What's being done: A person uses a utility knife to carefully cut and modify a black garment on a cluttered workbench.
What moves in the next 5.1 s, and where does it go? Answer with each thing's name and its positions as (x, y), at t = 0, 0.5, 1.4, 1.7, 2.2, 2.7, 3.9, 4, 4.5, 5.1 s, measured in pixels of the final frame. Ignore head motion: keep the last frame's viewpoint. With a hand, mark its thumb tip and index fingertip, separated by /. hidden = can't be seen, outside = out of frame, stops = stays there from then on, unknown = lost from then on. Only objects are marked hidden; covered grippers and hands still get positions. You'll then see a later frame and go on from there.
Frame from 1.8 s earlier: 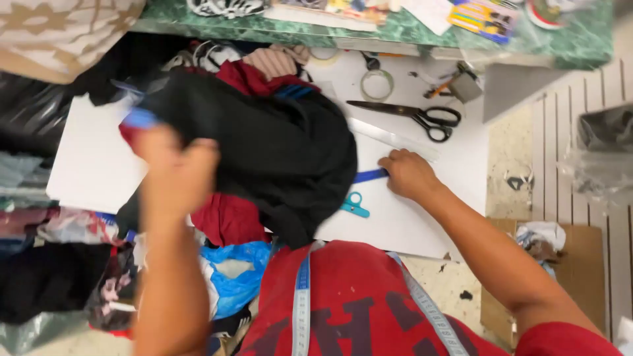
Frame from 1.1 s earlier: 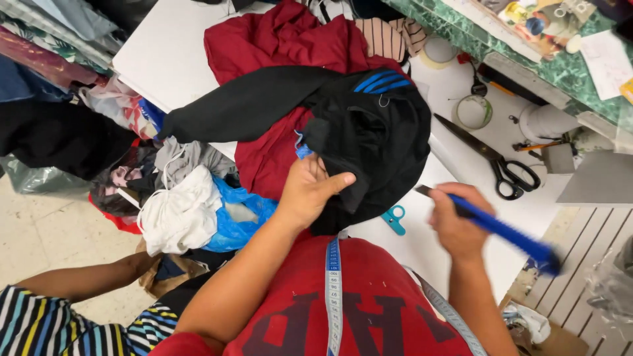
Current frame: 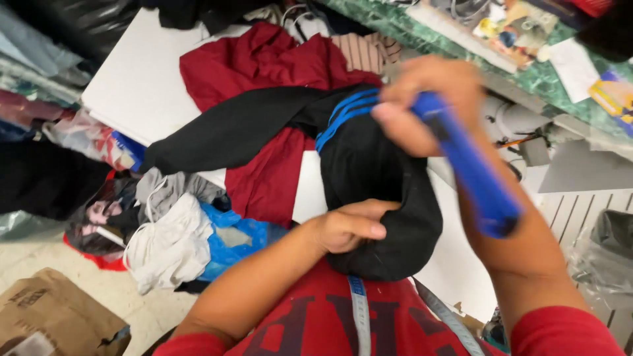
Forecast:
black garment with blue stripes: (366, 158) (349, 148) (356, 151) (347, 145) (352, 147) (350, 146) (336, 147) (337, 143) (347, 141) (347, 140)
blue utility knife: (465, 158) (440, 225) (487, 198) (449, 202) (467, 239) (443, 245) (470, 283) (457, 284) (469, 277) (463, 268)
left hand: (386, 241)/(411, 239) (371, 190)/(385, 186) (320, 215)/(343, 202) (369, 195)/(376, 201) (355, 197)/(364, 209) (362, 188)/(368, 190) (375, 180)/(373, 193) (380, 181)/(379, 195) (402, 194)/(417, 180) (408, 201)/(419, 192)
right hand: (381, 106)/(408, 111) (384, 195)/(399, 193) (423, 158)/(447, 145) (380, 146)/(407, 142) (400, 180)/(425, 195) (384, 193)/(412, 202) (421, 243)/(399, 224) (413, 226)/(400, 212) (447, 216)/(474, 216) (441, 210)/(455, 212)

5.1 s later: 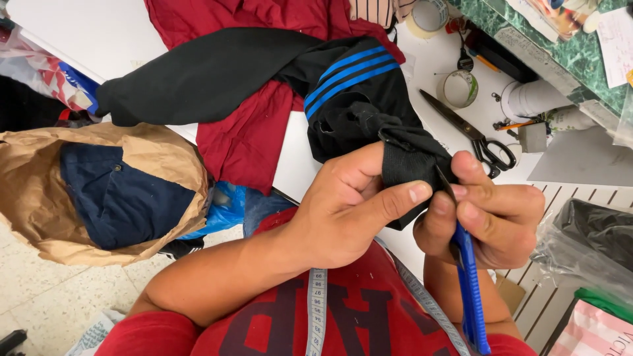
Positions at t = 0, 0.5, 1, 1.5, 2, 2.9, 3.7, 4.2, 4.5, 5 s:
black garment with blue stripes: (351, 104) (375, 100) (379, 104) (377, 99) (364, 105) (370, 99) (367, 97) (368, 97) (362, 97) (354, 104)
blue utility knife: (467, 267) (484, 279) (465, 266) (480, 239) (461, 242) (476, 295) (459, 288) (442, 276) (473, 251) (427, 210)
left hand: (421, 190)/(433, 178) (392, 193)/(410, 179) (388, 192)/(410, 172) (380, 169)/(385, 157) (360, 161)/(362, 178) (386, 157)/(394, 158) (392, 156)/(407, 145) (385, 140)/(395, 151) (362, 127)/(379, 136) (329, 150)/(320, 144)
right hand: (448, 199)/(468, 204) (471, 229)/(493, 231) (431, 196)/(452, 202) (465, 169)/(463, 149) (407, 148)/(442, 169) (438, 226)/(414, 194) (427, 216)/(423, 204) (404, 199)/(420, 195) (428, 175)/(434, 170) (378, 139)/(400, 152)

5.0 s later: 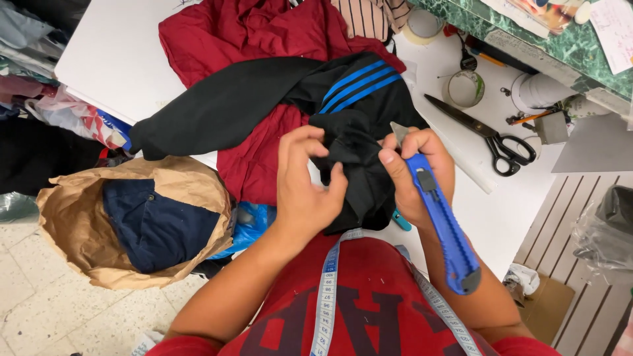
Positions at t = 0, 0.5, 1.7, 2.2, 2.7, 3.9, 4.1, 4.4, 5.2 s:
black garment with blue stripes: (356, 119) (359, 116) (357, 118) (358, 119) (357, 113) (362, 117) (364, 118) (368, 115) (366, 109)
blue utility knife: (438, 213) (451, 185) (432, 220) (440, 226) (490, 295) (474, 286) (471, 291) (485, 296) (472, 234)
left hand: (337, 163)/(328, 159) (344, 168)/(362, 171) (361, 215)/(360, 213) (377, 217)/(362, 220) (384, 197)/(380, 204) (391, 223)/(373, 229) (397, 226)/(378, 231) (383, 232)/(371, 235) (399, 205)/(410, 155)
right hand: (383, 149)/(405, 159) (378, 161)/(396, 152) (372, 186)/(391, 181) (390, 168)/(419, 174) (453, 256)/(423, 236) (441, 254)/(466, 252) (436, 250)/(457, 244) (451, 267)/(471, 262) (390, 182)/(422, 185)

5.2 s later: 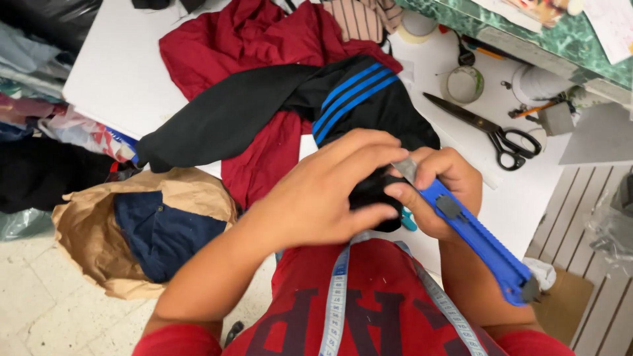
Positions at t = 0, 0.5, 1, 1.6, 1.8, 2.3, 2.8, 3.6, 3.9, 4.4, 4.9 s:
black garment with blue stripes: (356, 114) (357, 118) (356, 123) (360, 119) (361, 117) (363, 119) (359, 123) (360, 123) (362, 121) (361, 114) (339, 147)
blue utility knife: (470, 232) (472, 239) (493, 226) (491, 297) (479, 273) (471, 284) (472, 287) (501, 291) (480, 296) (441, 211) (416, 241)
left hand: (393, 209)/(400, 159) (371, 229)/(347, 230) (377, 231)/(352, 236) (395, 198)/(388, 212) (393, 204)/(392, 222) (407, 214)/(402, 226) (394, 234)/(383, 244) (369, 269)/(353, 259) (359, 267)/(352, 263) (365, 187)/(325, 201) (351, 216)/(330, 222)
right hand: (386, 184)/(417, 185) (381, 211)/(411, 213) (400, 193)/(440, 191) (462, 255)/(450, 240) (451, 231)/(483, 233) (447, 238)/(475, 246) (442, 246)/(469, 250) (477, 265)/(499, 267) (446, 250)/(460, 251) (383, 162)/(409, 163) (369, 172)/(395, 193)

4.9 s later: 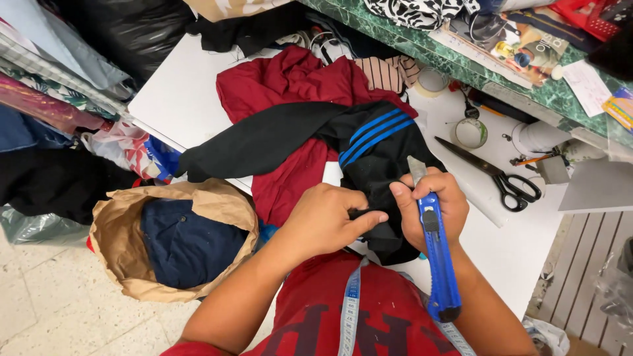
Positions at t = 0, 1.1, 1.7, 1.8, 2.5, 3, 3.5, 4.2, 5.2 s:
black garment with blue stripes: (374, 158) (339, 135) (328, 110) (326, 113) (346, 134) (389, 158) (408, 172) (398, 167) (420, 156)
blue utility knife: (435, 242) (410, 274) (384, 229) (385, 235) (427, 240) (435, 262) (497, 257) (507, 254) (511, 301)
left hand: (380, 216)/(361, 221) (351, 188)/(349, 204) (331, 168)/(319, 179) (329, 171)/(316, 183) (352, 212)/(334, 209) (395, 214)/(381, 226) (429, 227)/(401, 240) (425, 215)/(411, 231) (470, 230)/(460, 243)
right hand: (396, 182)/(418, 200) (382, 223)/(410, 224) (373, 199)/(396, 201) (378, 205)/(399, 209) (418, 194)/(437, 180) (410, 189)/(430, 202) (423, 220)/(451, 214) (427, 204)/(455, 205) (474, 257)/(507, 263)

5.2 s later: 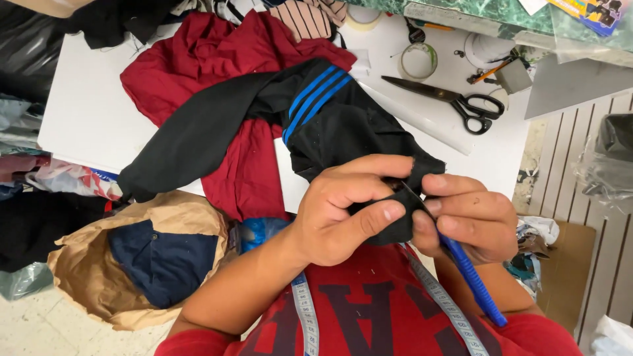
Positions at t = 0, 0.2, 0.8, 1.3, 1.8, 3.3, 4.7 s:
black garment with blue stripes: (331, 124) (329, 122) (335, 125) (340, 119) (346, 126) (323, 131) (315, 125)
blue utility knife: (461, 259) (461, 256) (455, 267) (450, 208) (402, 229) (464, 199) (468, 262)
left hand: (395, 204)/(395, 214) (393, 206)/(391, 215) (373, 233)/(370, 239) (356, 222)/(342, 222) (356, 181)/(339, 201) (356, 208)/(343, 223) (393, 204)/(396, 214)
right hand: (420, 217)/(450, 220) (416, 216)/(438, 216) (418, 225)/(437, 226) (415, 178)/(429, 160) (353, 170)/(373, 183) (398, 176)/(417, 146) (432, 213)/(453, 213)

